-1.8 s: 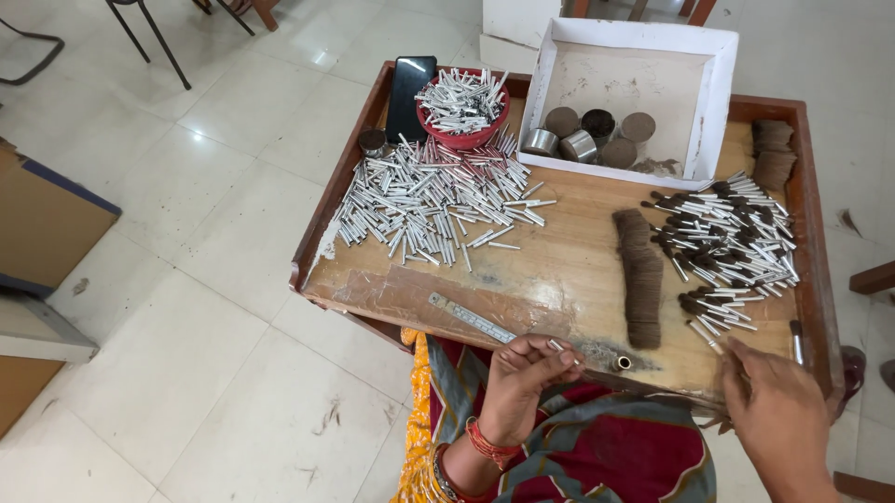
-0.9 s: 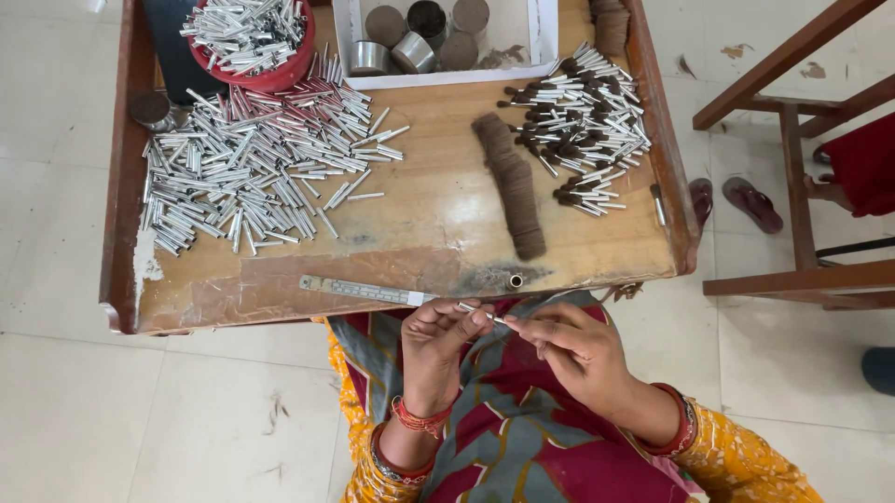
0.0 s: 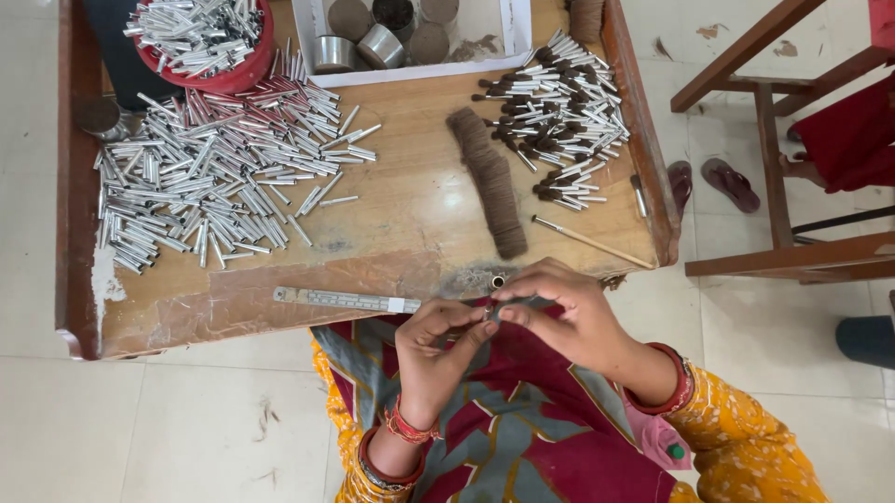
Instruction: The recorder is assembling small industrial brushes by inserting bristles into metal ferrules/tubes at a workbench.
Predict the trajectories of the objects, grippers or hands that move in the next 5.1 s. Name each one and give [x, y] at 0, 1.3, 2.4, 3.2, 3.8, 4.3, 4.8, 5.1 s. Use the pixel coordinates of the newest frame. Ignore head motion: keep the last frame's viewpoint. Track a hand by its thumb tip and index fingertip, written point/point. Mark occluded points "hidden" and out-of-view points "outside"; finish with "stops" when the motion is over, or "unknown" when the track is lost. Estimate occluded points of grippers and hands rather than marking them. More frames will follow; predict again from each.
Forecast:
silver ferrule with brown bristles: [489, 314] [486, 326] [429, 304] hidden hidden hidden hidden hidden
tuft of brown bristles: hidden hidden hidden hidden [526, 258] [530, 258] [511, 253] [497, 249]
left hand: [489, 326]/[480, 314] [482, 342]/[468, 333] [397, 319]/[387, 296] [517, 237]/[523, 226] [520, 242]/[522, 228] [522, 255]/[521, 245] [518, 241]/[517, 228] [501, 257]/[491, 243]
right hand: [509, 309]/[506, 291] [489, 336]/[496, 330] [449, 318]/[432, 305] [581, 261]/[557, 247] [559, 280]/[540, 261] [545, 279]/[540, 268] [544, 288]/[538, 283] [544, 289]/[530, 272]

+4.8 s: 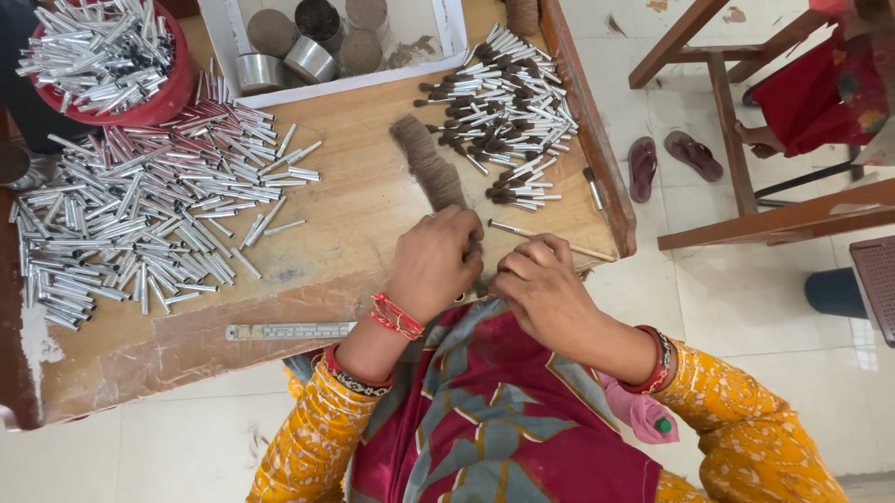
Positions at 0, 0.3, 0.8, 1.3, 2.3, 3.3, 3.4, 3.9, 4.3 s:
small brass bristle mould: [459, 295] [459, 295] [459, 295] [459, 295] [459, 295] [471, 302] [473, 305] [468, 321] [473, 328]
tuft of brown bristles: [465, 269] [448, 269] [461, 331] [455, 356] [417, 343] [467, 305] [470, 306] [467, 322] [471, 326]
left hand: [475, 253]/[472, 241] [454, 276]/[442, 264] [474, 342]/[461, 318] [460, 359]/[457, 352] [439, 334]/[439, 334] [465, 311]/[462, 293] [466, 314]/[462, 296] [468, 330]/[438, 275] [471, 338]/[440, 278]
right hand: [505, 299]/[499, 295] [507, 299]/[490, 283] [500, 335]/[492, 317] [487, 360]/[481, 348] [511, 323]/[508, 314] [489, 311]/[477, 293] [486, 314]/[473, 288] [483, 342]/[465, 310] [485, 347]/[476, 296]

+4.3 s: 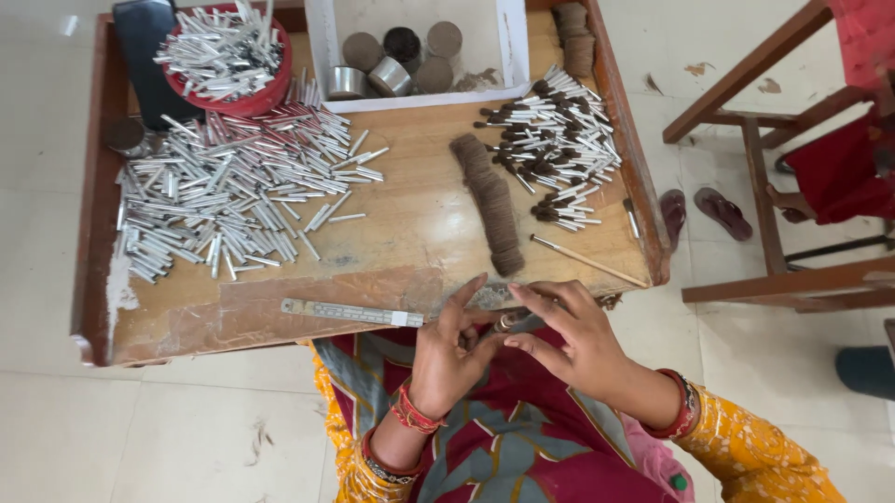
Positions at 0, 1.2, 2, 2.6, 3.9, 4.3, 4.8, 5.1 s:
small brass bristle mould: [505, 323] [504, 300] [503, 302] [507, 307] stops
tuft of brown bristles: [502, 323] [505, 297] [503, 302] [505, 308] [508, 346] [514, 357] [515, 359] [503, 364]
left hand: [499, 336]/[477, 276] [357, 228]/[340, 223] [488, 320]/[475, 293] [505, 318]/[496, 304] [497, 349]/[513, 347] [500, 359]/[509, 359] [494, 363]/[496, 362] [501, 368]/[502, 365]
right hand: [514, 344]/[511, 294] [510, 309]/[503, 289] [512, 313]/[507, 292] [517, 323]/[507, 298] [524, 341]/[514, 331] [525, 357]/[515, 349] [520, 380]/[507, 347] [520, 380]/[507, 357]

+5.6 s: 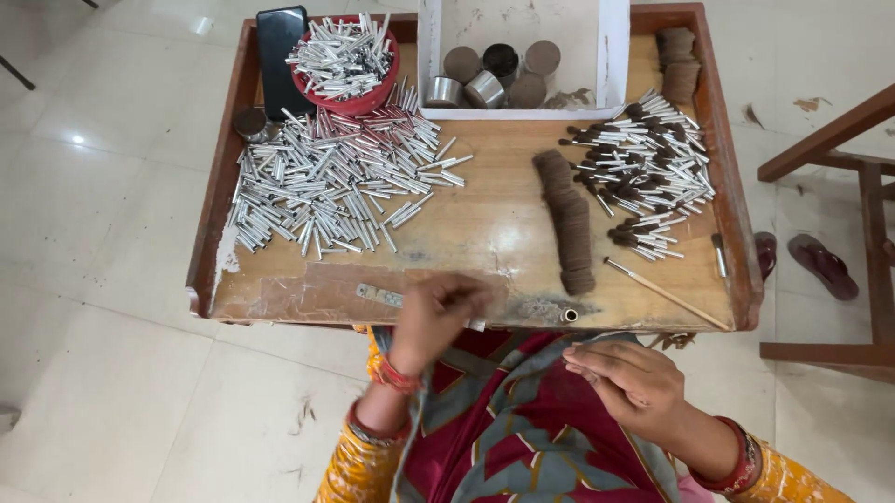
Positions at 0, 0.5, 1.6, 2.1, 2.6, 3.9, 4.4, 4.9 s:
silver metal ferrule: hidden hidden [560, 370] [559, 372] [557, 358] [560, 365] [555, 356] [544, 346]
left hand: [483, 297]/[483, 291] [388, 208]/[372, 208] [547, 355]/[546, 353] [546, 356]/[546, 356] [543, 351]/[539, 347] [546, 360]/[543, 356] [544, 356]/[538, 352] [547, 351]/[549, 340]
right hand: [581, 366]/[572, 353] [593, 367]/[582, 351] [584, 375]/[578, 358] [575, 372]/[576, 358] [582, 370]/[567, 344] [578, 381]/[572, 357] [567, 387]/[571, 342] [575, 353]/[581, 331]

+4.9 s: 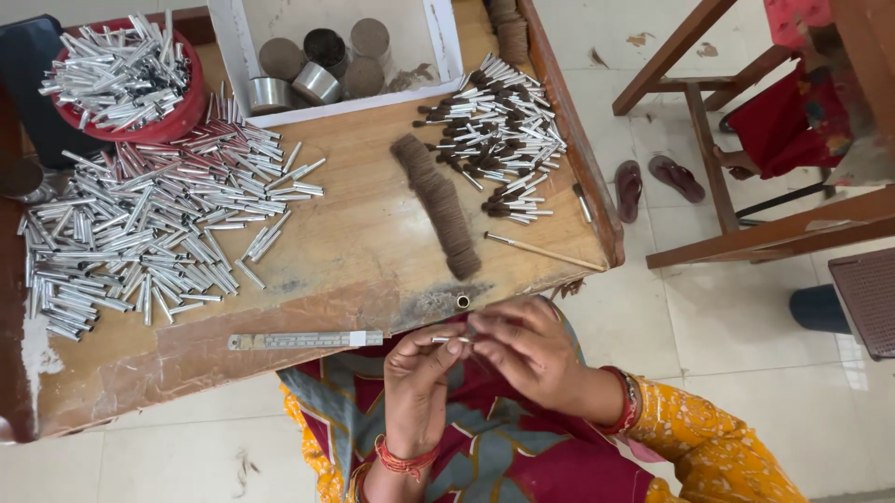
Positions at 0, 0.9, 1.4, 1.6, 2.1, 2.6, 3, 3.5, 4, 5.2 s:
thin wooden-handled brush tool: [545, 251] [504, 338] [542, 275] [552, 262] stops
silver metal ferrule: [449, 340] [436, 323] [438, 316] [454, 321] [464, 336] [460, 336] [452, 340] [397, 335] [392, 335] hidden
tuft of brown bristles: [467, 338] hidden hidden hidden hidden hidden hidden [385, 337] [380, 336] hidden
left hand: [453, 345]/[452, 332] [438, 327]/[435, 319] [438, 328]/[432, 315] [457, 337]/[449, 322] [474, 350]/[466, 341] [472, 353]/[458, 332] [451, 387]/[455, 372] [355, 352]/[338, 333] [355, 352]/[341, 330] [467, 268]/[476, 258]
right hand: [477, 341]/[476, 319] [500, 341]/[482, 327] [527, 275]/[519, 262] [516, 270]/[513, 260] [472, 336]/[471, 328] [471, 338]/[469, 322] [456, 353]/[460, 344] [421, 345]/[402, 333] [415, 344]/[395, 334] [516, 289]/[492, 277]

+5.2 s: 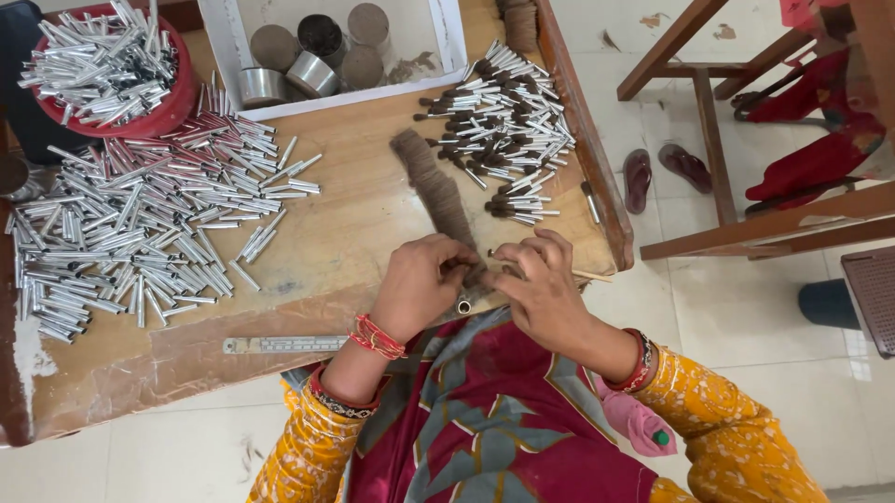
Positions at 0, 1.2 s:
right hand: [512, 292]/[488, 280] [499, 311]/[494, 306]

